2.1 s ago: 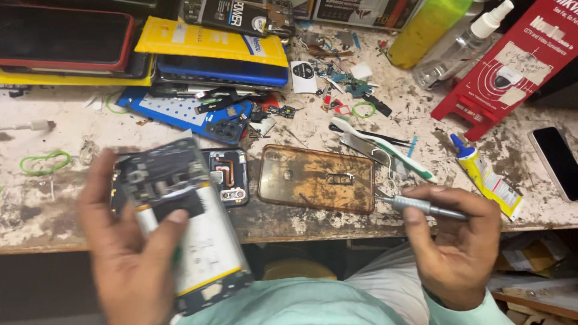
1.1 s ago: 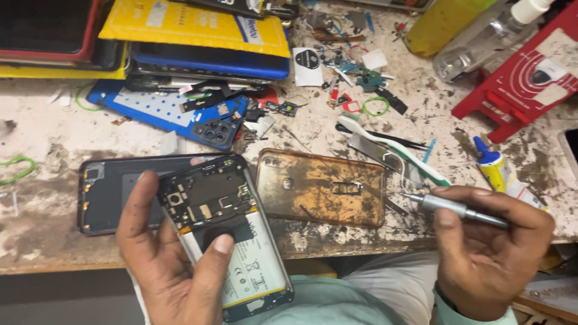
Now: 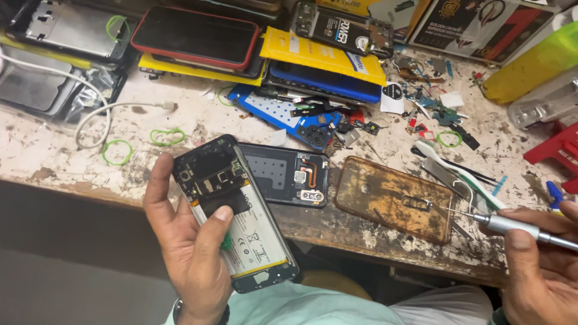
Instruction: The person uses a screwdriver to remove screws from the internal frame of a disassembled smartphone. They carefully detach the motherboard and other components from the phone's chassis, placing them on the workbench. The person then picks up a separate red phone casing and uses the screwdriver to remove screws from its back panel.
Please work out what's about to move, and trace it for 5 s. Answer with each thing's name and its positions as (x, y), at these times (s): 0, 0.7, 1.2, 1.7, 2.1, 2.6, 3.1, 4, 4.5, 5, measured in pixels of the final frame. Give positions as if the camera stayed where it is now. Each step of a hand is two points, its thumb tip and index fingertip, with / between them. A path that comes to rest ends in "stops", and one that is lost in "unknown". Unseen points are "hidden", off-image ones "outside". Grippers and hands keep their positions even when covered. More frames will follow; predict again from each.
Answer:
opened smartphone with exposed white battery: (235, 214) (240, 228) (239, 232) (289, 242) (314, 255) (316, 254) (318, 252) hidden hidden hidden
silver precision screwdriver: (518, 229) (345, 203) (336, 194) (396, 226) (401, 236) (401, 242) (403, 246) hidden hidden hidden
left hand: (226, 213)/(163, 155) (234, 220)/(189, 166) (236, 222)/(209, 170) (289, 227)/(284, 189) (320, 236)/(328, 217) (326, 238)/(332, 227) (328, 235)/(334, 225) unknown
right hand: (516, 236)/(561, 218) (341, 211)/(351, 186) (334, 200)/(343, 176) (399, 234)/(430, 206) (403, 246)/(431, 219) (402, 249)/(432, 224) (403, 252)/(438, 230) unknown

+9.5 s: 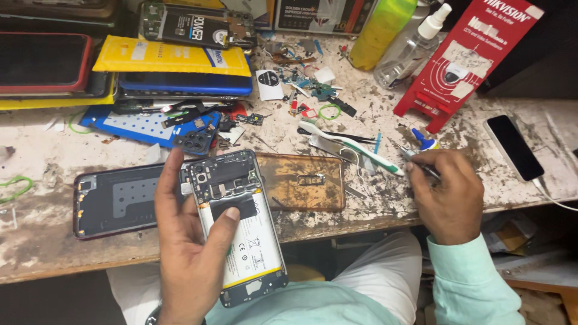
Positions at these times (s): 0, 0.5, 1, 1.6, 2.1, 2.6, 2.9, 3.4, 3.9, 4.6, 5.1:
opened smartphone with exposed white battery: (238, 228) (230, 228) (224, 228) (223, 226) (225, 226) (215, 226) (210, 230) (203, 223) (205, 224) (199, 232) (201, 239)
silver precision screwdriver: (418, 162) (399, 164) stops
small SIM card tray: (311, 179) (311, 179) (308, 179) (352, 168) (356, 183) (352, 187) (351, 187) hidden hidden hidden hidden
tiny black button strip: hidden (274, 200) (274, 200) (274, 200) (274, 200) (274, 200) (274, 200) (274, 200) (274, 200) (270, 202) (266, 172)
left hand: (233, 214)/(175, 153) (224, 215)/(165, 156) (216, 215)/(160, 160) (216, 215)/(162, 160) (219, 213)/(164, 160) (209, 219)/(150, 164) (199, 221)/(141, 169) (190, 219)/(128, 169) (194, 218)/(134, 167) (184, 225)/(128, 170) (185, 229)/(128, 175)
right hand: (412, 166)/(417, 161) (380, 177)/(380, 166) (320, 185)/(321, 172) (366, 176)/(366, 168) (369, 189)/(369, 181) (366, 190)/(365, 180) (359, 191)/(358, 180) (324, 197)/(322, 187) (316, 193)/(315, 184) (293, 206)/(273, 199) (269, 150)/(266, 143)

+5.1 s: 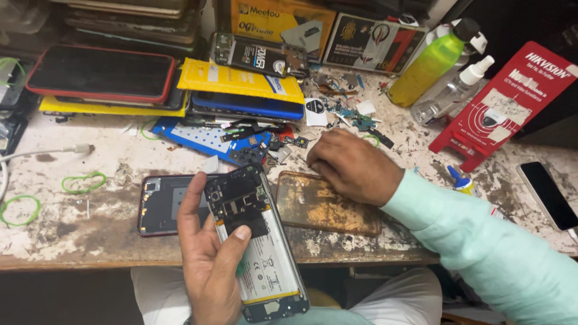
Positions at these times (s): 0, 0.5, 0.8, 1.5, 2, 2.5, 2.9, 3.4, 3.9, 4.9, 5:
opened smartphone with exposed white battery: (256, 242) (257, 237) (259, 238) (266, 233) (279, 230) (285, 224) (293, 229) (296, 226) (299, 230) (284, 240) (278, 243)
tiny black button strip: (311, 188) (309, 162) stops
left hand: (245, 231)/(200, 176) (247, 227)/(201, 174) (249, 227)/(202, 174) (265, 224)/(218, 172) (271, 223)/(236, 163) (274, 227)/(241, 160) (274, 244)/(252, 165) (287, 237)/(264, 162) (288, 242)/(277, 173) (272, 233)/(267, 182) (270, 227)/(261, 184)
right hand: (317, 169)/(315, 162) (342, 169)/(339, 159) (340, 173)/(335, 163) (451, 189)/(451, 178) (414, 230)/(414, 218) (407, 235)/(408, 223) (365, 243)/(362, 225) (331, 249)/(333, 210) (330, 242)/(322, 209) (400, 190)/(399, 178) (411, 183)/(410, 171)

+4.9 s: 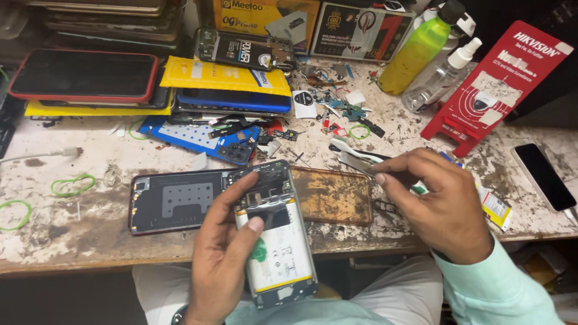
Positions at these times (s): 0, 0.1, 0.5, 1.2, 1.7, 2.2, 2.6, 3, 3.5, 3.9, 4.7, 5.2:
opened smartphone with exposed white battery: (272, 235) (266, 238) (256, 235) (264, 236) (268, 229) (256, 234) (208, 270) (260, 251) (316, 197) (320, 189) (313, 193) (313, 193)
silver precision screwdriver: (433, 188) (433, 188) (433, 188) (441, 167) (450, 145) (406, 181) (341, 144) (313, 150) (372, 144) (479, 191) (479, 224) (431, 225)
left hand: (259, 228)/(252, 178) (257, 222)/(247, 180) (251, 221)/(240, 187) (252, 216)/(240, 180) (254, 214)/(246, 179) (235, 215)/(224, 184) (186, 261)/(166, 224) (252, 232)/(230, 181) (323, 176)/(308, 125) (334, 171)/(318, 119) (183, 184)/(176, 176) (153, 179)/(151, 175)
right hand: (385, 179)/(384, 167) (396, 171)/(395, 159) (514, 161)/(517, 150) (448, 185)/(448, 175) (449, 155)/(441, 142) (377, 186)/(373, 174) (328, 159)/(322, 149) (311, 163)/(305, 151) (381, 153)/(373, 138) (465, 193)/(461, 185) (438, 213)/(443, 202) (400, 224)/(397, 215)

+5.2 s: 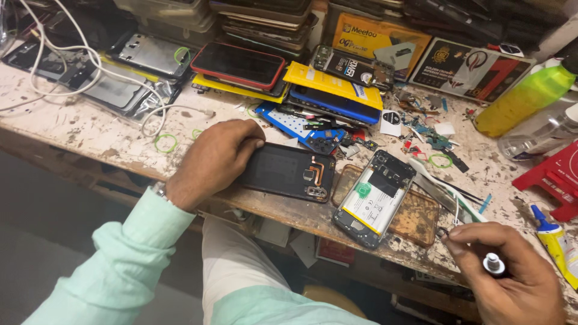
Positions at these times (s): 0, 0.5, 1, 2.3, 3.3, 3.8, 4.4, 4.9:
silver precision screwdriver: (492, 263) (453, 242) (394, 205) (453, 246) (385, 254) (377, 260) (382, 263) (445, 181)
red phone back cover with black interior: (282, 172) (287, 160) (311, 181) (333, 187) (345, 192) (347, 192) (348, 193) (272, 173)
left hand: (258, 142)/(257, 140) (240, 139)/(249, 127) (248, 160)/(260, 146) (295, 195)/(298, 183) (301, 200)/(304, 191) (303, 202)/(306, 193) (301, 203)/(307, 193) (248, 184)/(245, 165)
right hand: (456, 250)/(454, 239) (424, 229)/(415, 216) (366, 203)/(373, 199) (408, 225)/(419, 212) (371, 223)/(370, 210) (379, 243)/(363, 214) (373, 235)/(361, 214) (413, 178)/(415, 168)

